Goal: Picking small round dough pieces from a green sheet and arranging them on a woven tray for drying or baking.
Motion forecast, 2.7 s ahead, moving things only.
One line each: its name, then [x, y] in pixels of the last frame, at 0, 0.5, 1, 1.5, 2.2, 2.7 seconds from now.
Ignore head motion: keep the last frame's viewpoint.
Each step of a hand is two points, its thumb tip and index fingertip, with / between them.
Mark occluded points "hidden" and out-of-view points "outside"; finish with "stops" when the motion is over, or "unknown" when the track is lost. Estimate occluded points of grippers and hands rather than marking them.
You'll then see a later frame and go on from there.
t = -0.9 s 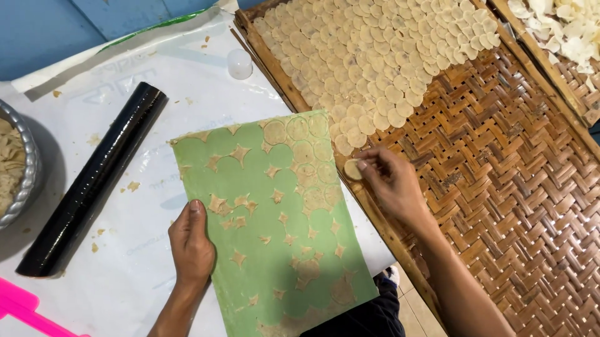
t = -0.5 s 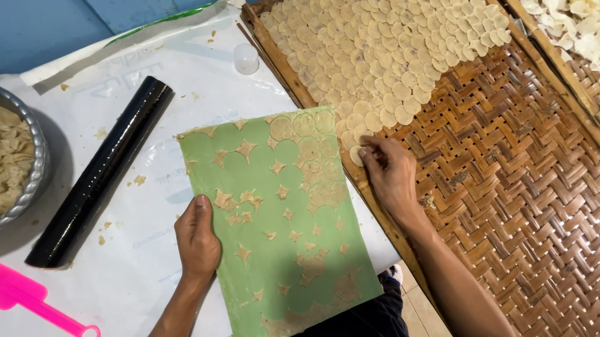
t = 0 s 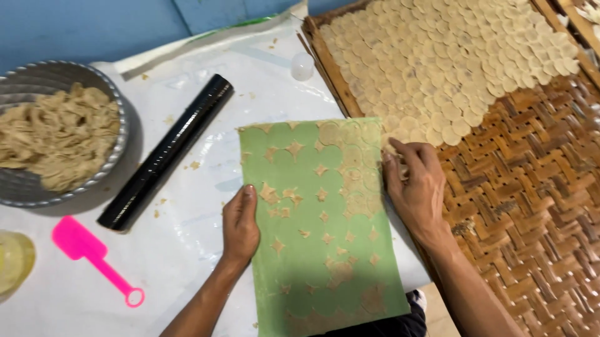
small round dough piece: [329, 134] [329, 132] [345, 137] [398, 205] [422, 173] hidden
right hand: [388, 155]/[390, 141] [337, 134]/[336, 127] [340, 143]/[352, 118] [405, 202]/[404, 198] [427, 167]/[431, 163] [409, 170]/[411, 161]

